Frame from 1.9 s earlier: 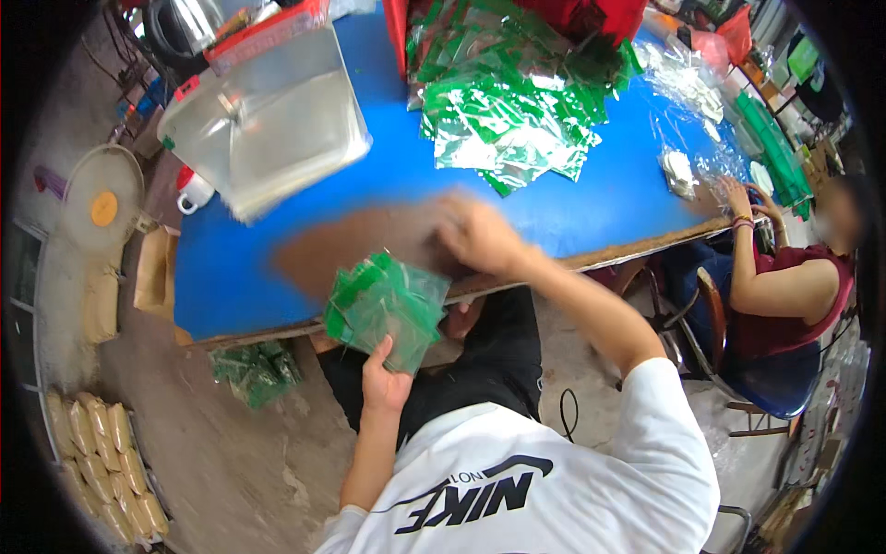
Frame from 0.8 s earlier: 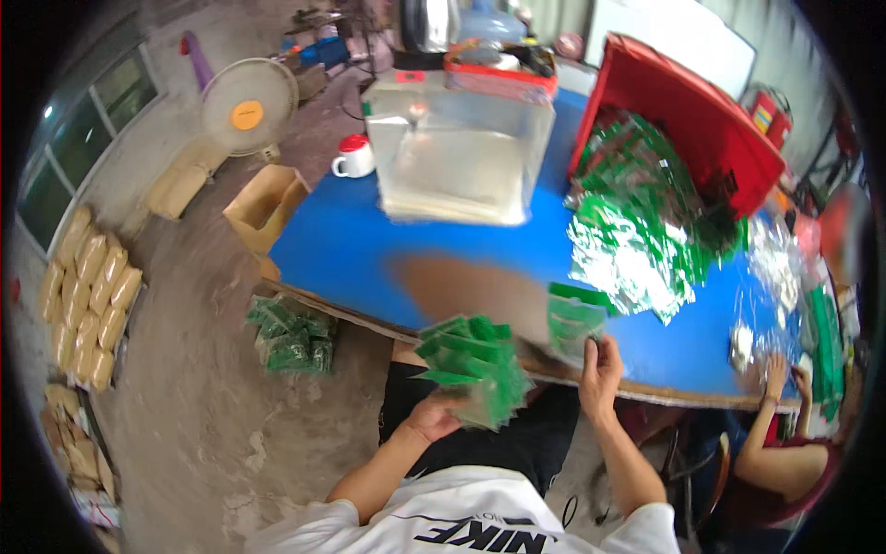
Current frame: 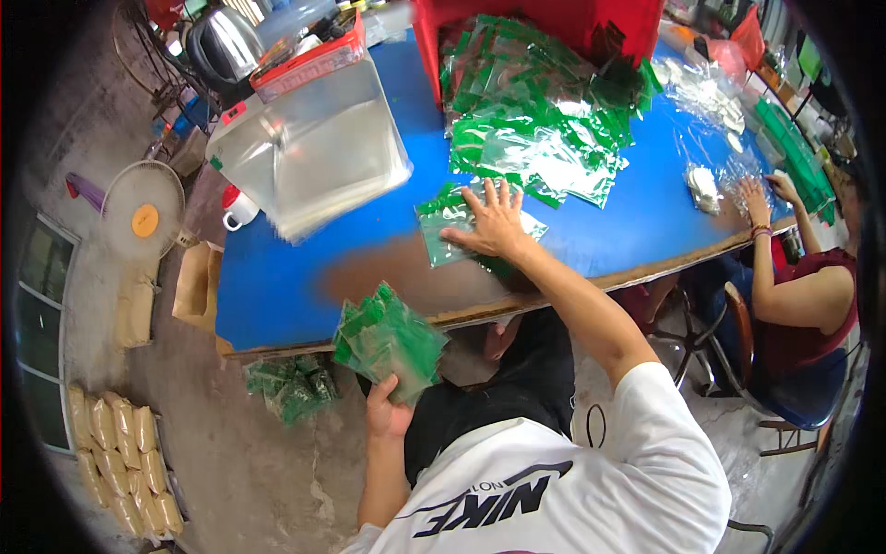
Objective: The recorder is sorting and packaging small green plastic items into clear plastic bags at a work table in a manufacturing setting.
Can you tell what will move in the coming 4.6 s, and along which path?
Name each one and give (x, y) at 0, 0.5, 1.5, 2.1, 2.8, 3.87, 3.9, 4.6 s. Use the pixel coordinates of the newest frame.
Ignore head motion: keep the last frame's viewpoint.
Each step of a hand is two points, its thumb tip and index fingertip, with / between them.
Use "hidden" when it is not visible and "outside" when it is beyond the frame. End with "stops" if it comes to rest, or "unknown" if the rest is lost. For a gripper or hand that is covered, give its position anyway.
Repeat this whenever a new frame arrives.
stack of green-topped clear bags: (389, 342) (402, 327) (395, 336) (415, 337) (403, 336) (413, 335) (413, 334) (406, 331)
small bunch of green-topped bags: (473, 223) (479, 224) (493, 238) (480, 247) (428, 282) hidden hidden hidden
clear bag with green header: hidden hidden hidden hidden hidden (470, 257) (449, 274) (429, 312)
left hand: (392, 380)/(390, 351) (402, 364)/(400, 340) (400, 368)/(400, 340) (415, 377)/(423, 349) (411, 370)/(412, 344) (414, 375)/(418, 347) (413, 375)/(418, 347) (408, 372)/(414, 340)
right hand: (443, 235)/(466, 187) (456, 267)/(454, 244) (455, 343)/(430, 322) (477, 289)/(478, 258) (466, 317)/(457, 309) (488, 284)/(488, 259) (473, 313)/(464, 292) (462, 309)/(450, 296)

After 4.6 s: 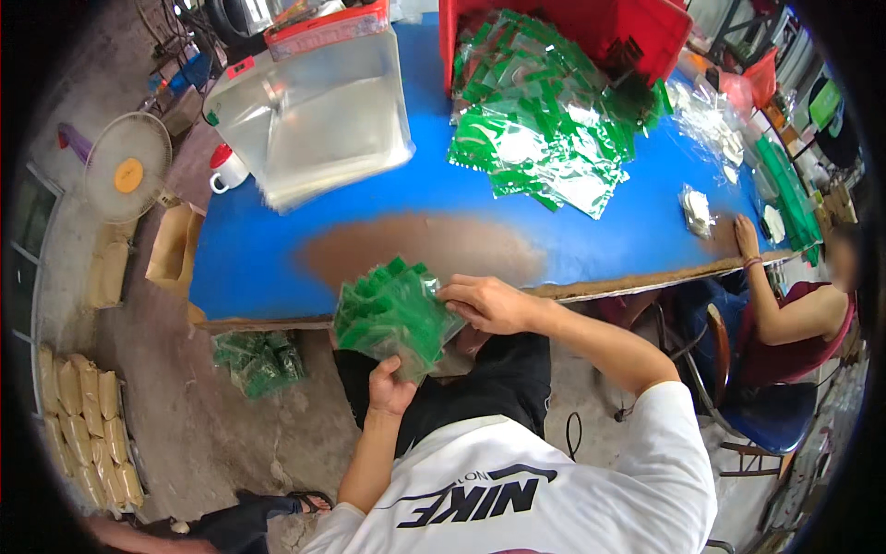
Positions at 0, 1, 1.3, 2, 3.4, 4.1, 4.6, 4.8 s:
stack of green-topped clear bags: (395, 319) (372, 302) (390, 305) (412, 234) (428, 229) (428, 232) stops
clear bag with green header: hidden (489, 202) (423, 274) hidden hidden hidden hidden hidden
left hand: (392, 361)/(401, 329) (359, 353)/(365, 307) (382, 352)/(387, 300) (420, 273)/(385, 210) (379, 218)/(379, 220) (397, 238)/(383, 233) (401, 242)/(404, 231) (408, 235)/(415, 224)
right hand: (457, 303)/(446, 288) (497, 222)/(492, 211) (432, 288)/(427, 278) (424, 280)/(448, 204) (429, 263)/(460, 199) (429, 269)/(460, 194) stops

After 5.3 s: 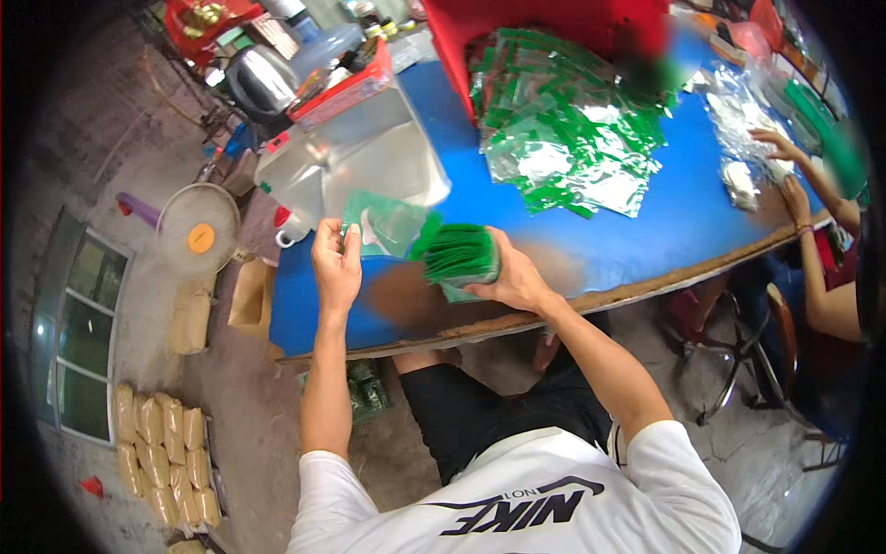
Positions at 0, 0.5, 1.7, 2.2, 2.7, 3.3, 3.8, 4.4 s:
stack of green-topped clear bags: (460, 259) (492, 242) (568, 220) (547, 228) (549, 226) (553, 225) (528, 216) (527, 214)
clear bag with green header: (389, 224) (362, 251) (440, 272) (406, 284) (396, 269) (389, 277) (472, 380) (612, 320)
left hand: (359, 229)/(355, 230) (344, 275)/(338, 261) (415, 264)/(421, 258) (396, 272)/(390, 265) (367, 270)/(373, 264) (367, 273)/(373, 268) (459, 365)/(469, 357) (597, 308)/(599, 311)
right hand: (468, 292)/(480, 225) (484, 266)/(487, 241) (549, 245)/(559, 225) (536, 254)/(544, 229) (537, 252)/(547, 227) (539, 251)/(552, 224) (513, 245)/(545, 202) (515, 245)/(548, 200)

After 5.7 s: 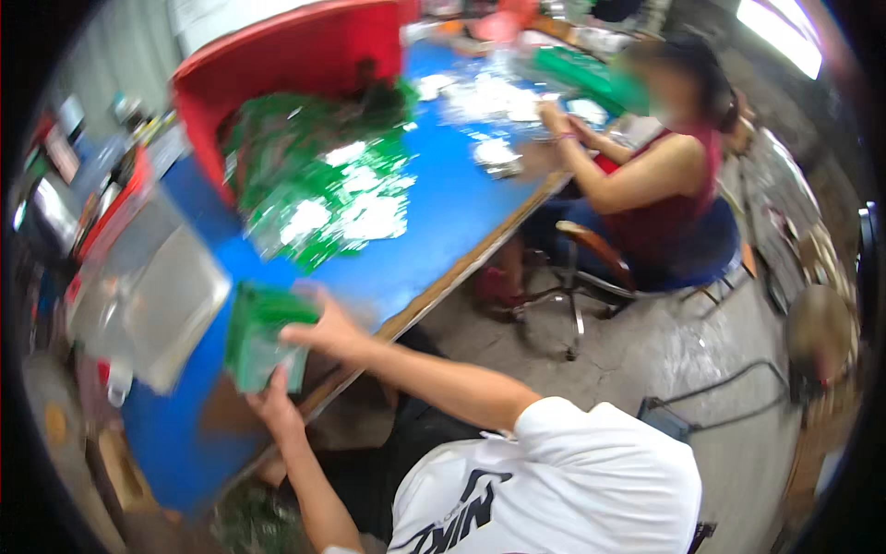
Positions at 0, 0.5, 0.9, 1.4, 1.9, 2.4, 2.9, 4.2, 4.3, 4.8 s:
stack of green-topped clear bags: (269, 337) (293, 340) (273, 343) (250, 346) (256, 333) (274, 349) (268, 353) (268, 379) (279, 384) (297, 388)
clear bag with green header: hidden hidden hidden (280, 220) (240, 318) hidden hidden hidden hidden hidden
left hand: (278, 365)/(255, 349) (315, 371)/(243, 340) (299, 369)/(259, 348) (268, 360)/(254, 351) (242, 356)/(252, 348) (301, 382)/(232, 351) (295, 380)/(245, 348) (303, 384)/(260, 359) (310, 398)/(267, 364) (240, 402)/(234, 371)
right hand: (281, 334)/(295, 279) (301, 343)/(295, 301) (293, 249)/(302, 245) (299, 213)/(306, 211) (272, 358)/(257, 337) (302, 370)/(280, 294) (276, 340)/(277, 305) (293, 398)/(221, 349) (309, 400)/(250, 346) (287, 402)/(281, 360)

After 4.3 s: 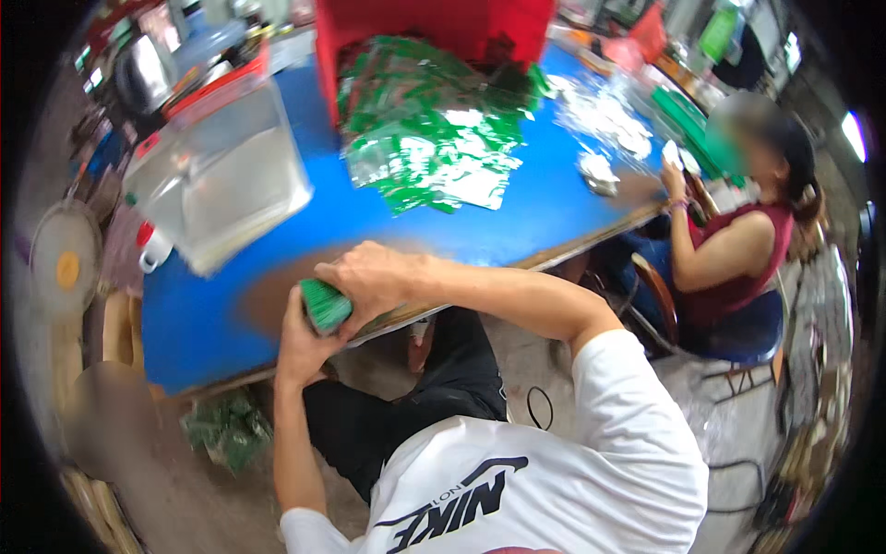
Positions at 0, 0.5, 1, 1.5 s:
stack of green-topped clear bags: (327, 305) (345, 314) (342, 332) (367, 321)
left hand: (351, 329)/(320, 282) (283, 308)/(285, 278) (289, 320)/(291, 303) (332, 298)/(319, 281)
right hand: (351, 330)/(313, 259) (333, 323)/(338, 283) (331, 344)/(327, 308) (363, 323)/(354, 285)

